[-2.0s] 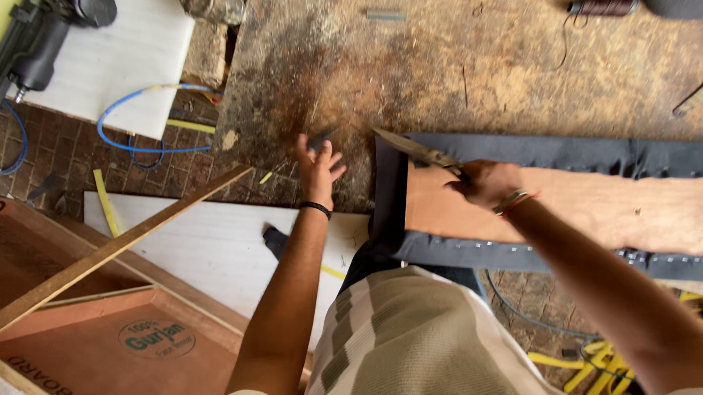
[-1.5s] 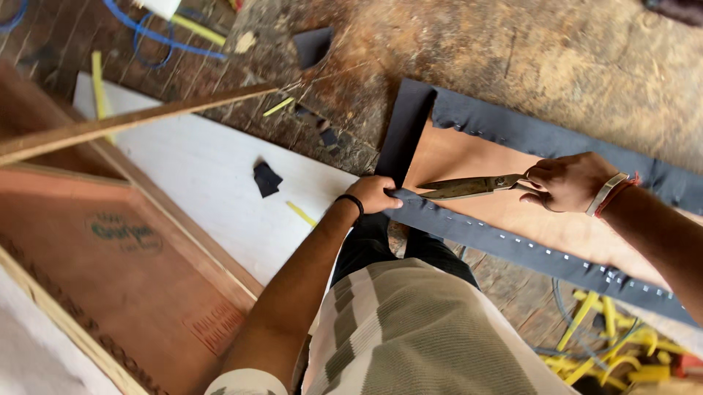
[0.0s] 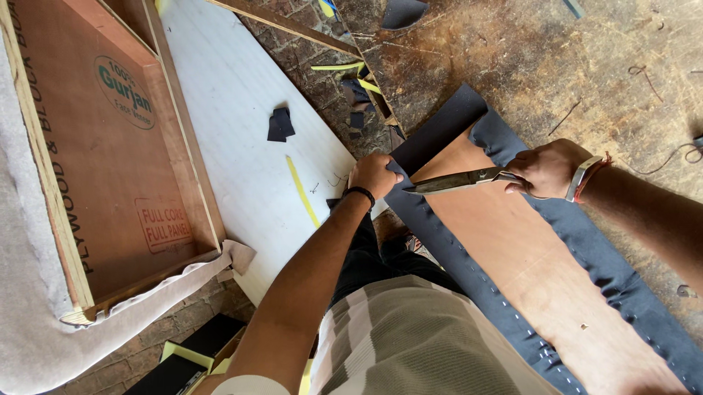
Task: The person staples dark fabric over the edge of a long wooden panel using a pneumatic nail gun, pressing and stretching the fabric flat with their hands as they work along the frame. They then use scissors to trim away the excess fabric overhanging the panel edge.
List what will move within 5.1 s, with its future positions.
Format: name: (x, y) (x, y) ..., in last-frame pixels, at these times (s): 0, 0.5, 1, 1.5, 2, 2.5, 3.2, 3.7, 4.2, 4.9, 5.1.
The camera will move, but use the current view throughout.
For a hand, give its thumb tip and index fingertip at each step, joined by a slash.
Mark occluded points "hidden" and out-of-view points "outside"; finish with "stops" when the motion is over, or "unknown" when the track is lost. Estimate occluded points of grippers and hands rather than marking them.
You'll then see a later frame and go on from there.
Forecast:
large metal scissors: (470, 179) (459, 177) (453, 175) (415, 223) (392, 208) (379, 197) (521, 62) stops
long wooden panel with dark fabric: (533, 258) (529, 253) (526, 246) (519, 232) (520, 233) (519, 235) (526, 260) (537, 301) (527, 308) (565, 365) (576, 386)
small dark fabric scrap: hidden hidden hidden hidden hidden (345, 189) (322, 169) stops
left hand: (401, 178)/(394, 167) (400, 176)/(396, 167) (390, 174)/(387, 168) (359, 197)/(361, 192) (351, 202)/(352, 196) (332, 196)/(334, 192) (353, 160)/(359, 158) (422, 201)/(416, 194) (437, 202)/(449, 220) (409, 206)/(423, 184) (413, 208)/(425, 186)
right hand: (508, 193)/(518, 176) (498, 188)/(505, 170) (492, 188)/(499, 176) (445, 244)/(450, 264) (399, 233)/(417, 246) (385, 224)/(402, 241) (452, 97)/(463, 91) (429, 198)/(433, 210) (429, 203)/(425, 214) (435, 232)/(435, 230) (590, 389)/(615, 392)

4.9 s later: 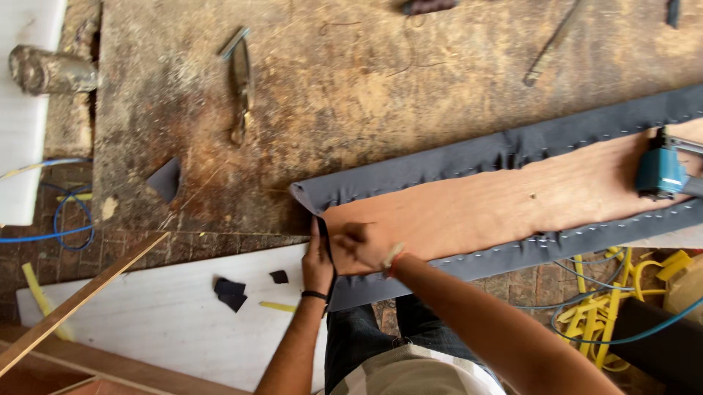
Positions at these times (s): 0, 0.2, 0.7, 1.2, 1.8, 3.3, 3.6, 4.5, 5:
blue pneumatic nail gun: (668, 168) (668, 168) outside (571, 179) (428, 226) (541, 215) stops
long wooden panel with dark fabric: (511, 206) (536, 206) (554, 197) (508, 201) (492, 208) (490, 242) (469, 255) (457, 263) (457, 259)
left hand: (325, 240)/(312, 217) (327, 238)/(314, 218) (349, 233)/(331, 211) (363, 229)/(342, 201) (386, 236)/(352, 197) (338, 230)/(337, 222) (353, 235)/(352, 226) (350, 236)/(358, 234) (336, 216)/(370, 217)
right hand: (349, 238)/(351, 235) (557, 186)/(570, 168) (612, 173)/(641, 127) (538, 223)/(561, 152) (424, 239)/(422, 228) (361, 239)/(365, 208) (352, 237)/(353, 218) (355, 248)/(357, 237) (370, 244)/(378, 238)

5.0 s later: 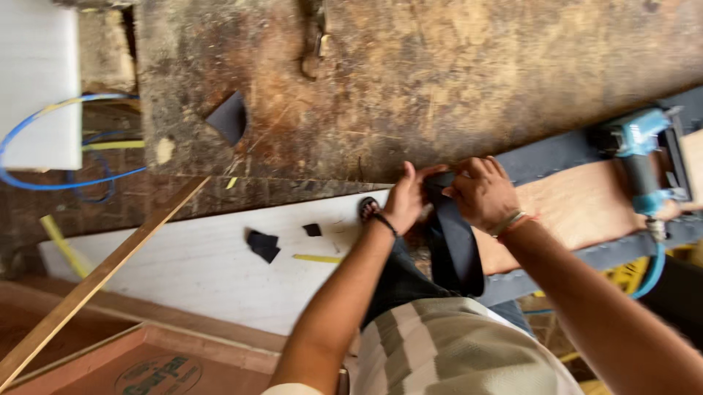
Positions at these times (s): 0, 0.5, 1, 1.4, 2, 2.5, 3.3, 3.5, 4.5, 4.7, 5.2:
blue pneumatic nail gun: (648, 159) (648, 159) (648, 159) (648, 159) (648, 159) (683, 146) (551, 182) (554, 193) (596, 128) (570, 146) (570, 146)
long wooden panel with dark fabric: (566, 208) (586, 213) (594, 212) (602, 213) (619, 200) (671, 165) (661, 168) (657, 172) (556, 118) (542, 123) (492, 108)
left hand: (409, 161)/(443, 164) (431, 190)/(455, 180) (424, 195)/(450, 182) (455, 198)/(470, 191) (468, 177)/(458, 173) (479, 140)/(458, 149) (484, 134)/(467, 142) (486, 131)/(468, 142) (342, 166)/(339, 158) (379, 220)/(378, 207) (387, 206)/(391, 198)
right hand: (446, 193)/(453, 186) (463, 206)/(468, 200) (464, 209)/(466, 200) (482, 197)/(492, 200) (587, 159)/(610, 142) (636, 150)/(650, 144) (541, 181)/(560, 184) (545, 199)/(564, 201) (561, 141)/(564, 112) (479, 174)/(460, 173) (367, 203)/(361, 208)

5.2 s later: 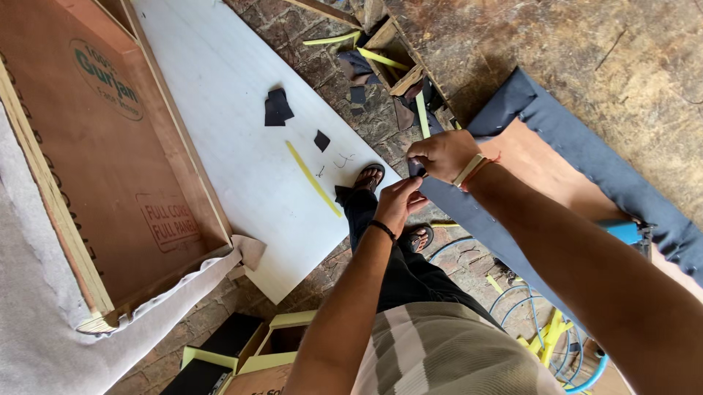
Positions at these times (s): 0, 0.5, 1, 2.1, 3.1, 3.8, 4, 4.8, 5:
blue pneumatic nail gun: (628, 235) (628, 235) (628, 235) (628, 235) (502, 229) (469, 209) (462, 209) (538, 198) (531, 187)
long wooden panel with dark fabric: (566, 197) (567, 202) (575, 228) (568, 231) (608, 255) (595, 237) (599, 240) (596, 243) (594, 244)
left hand: (419, 180)/(423, 181) (425, 183)/(418, 173) (428, 187)/(428, 173) (426, 182)/(434, 194) (444, 193)/(424, 201) (447, 194)/(432, 202) (447, 193)/(432, 200) (465, 177)/(474, 167) (469, 191)/(470, 152)
right hand: (416, 157)/(408, 155) (425, 170)/(421, 165) (449, 188)/(446, 186) (428, 191)/(439, 206) (479, 230)/(491, 228) (458, 214)/(476, 229) (458, 215)/(475, 230) (519, 214)/(535, 235) (509, 209)/(530, 230)

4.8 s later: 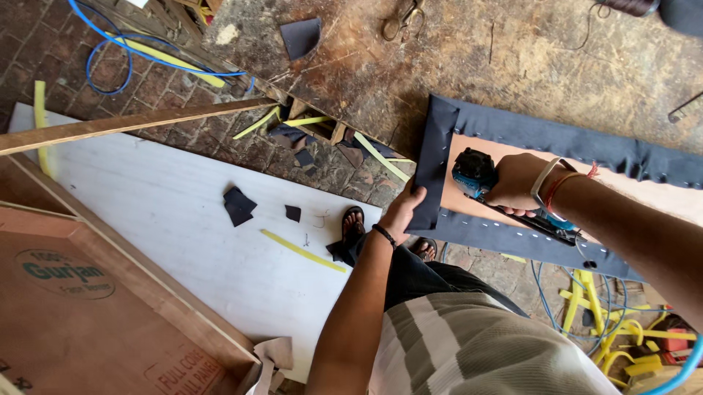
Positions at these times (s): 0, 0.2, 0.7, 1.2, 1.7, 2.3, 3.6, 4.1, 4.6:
blue pneumatic nail gun: (492, 187) (481, 183) (451, 174) (448, 200) (500, 235) (523, 269) (499, 292) (507, 313) (575, 368)
long wooden panel with dark fabric: (560, 189) (559, 191) (576, 189) (568, 204) (566, 209) (620, 230) (622, 246) (605, 243) (672, 253)
left hand: (426, 187)/(429, 173) (436, 196)/(418, 163) (439, 210)/(408, 166) (413, 240)/(411, 207) (384, 214)/(388, 204) (437, 209)/(440, 204) (428, 209)/(423, 210) (427, 212)/(423, 212) (465, 252)/(464, 245)
right hand: (486, 200)/(509, 211) (476, 201)/(503, 210) (454, 188)/(474, 198) (451, 218)/(469, 227) (480, 240)/(490, 250) (499, 259)/(499, 269) (473, 293)/(479, 294) (482, 310)/(481, 317) (546, 356)/(542, 363)

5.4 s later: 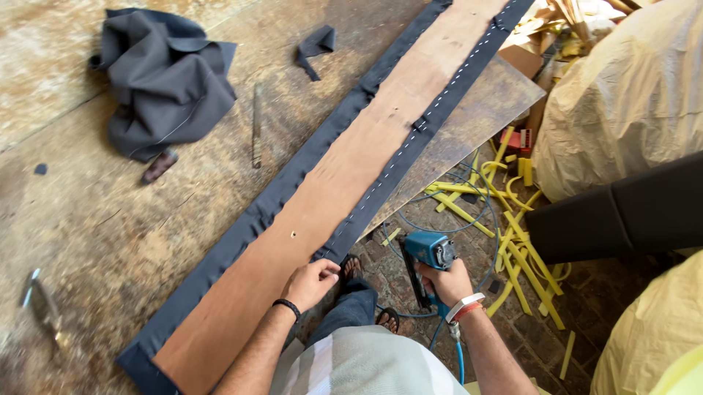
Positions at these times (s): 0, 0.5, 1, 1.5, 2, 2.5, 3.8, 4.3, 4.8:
blue pneumatic nail gun: (428, 263) (457, 246) (467, 218) (507, 109) (501, 87) (512, 88) stops
long wooden panel with dark fabric: (335, 181) (380, 153) (397, 135) (383, 131) (385, 118) (383, 119) (400, 144) (325, 282) (263, 357)
left hand: (335, 277)/(336, 269) (351, 200)/(352, 196) (386, 209)/(388, 208) (365, 207)/(366, 204) (354, 214)/(354, 210) (318, 177)/(308, 169) (250, 224)/(256, 241) (190, 360)/(154, 301) outside/(94, 392)
right hand: (419, 268)/(424, 274) (443, 267)/(451, 272) (463, 248)/(471, 218) (496, 136)/(482, 118) (470, 119)/(468, 104) (410, 158)/(418, 166) (457, 142)/(449, 137) (369, 261)/(374, 219) (130, 376)/(193, 308)

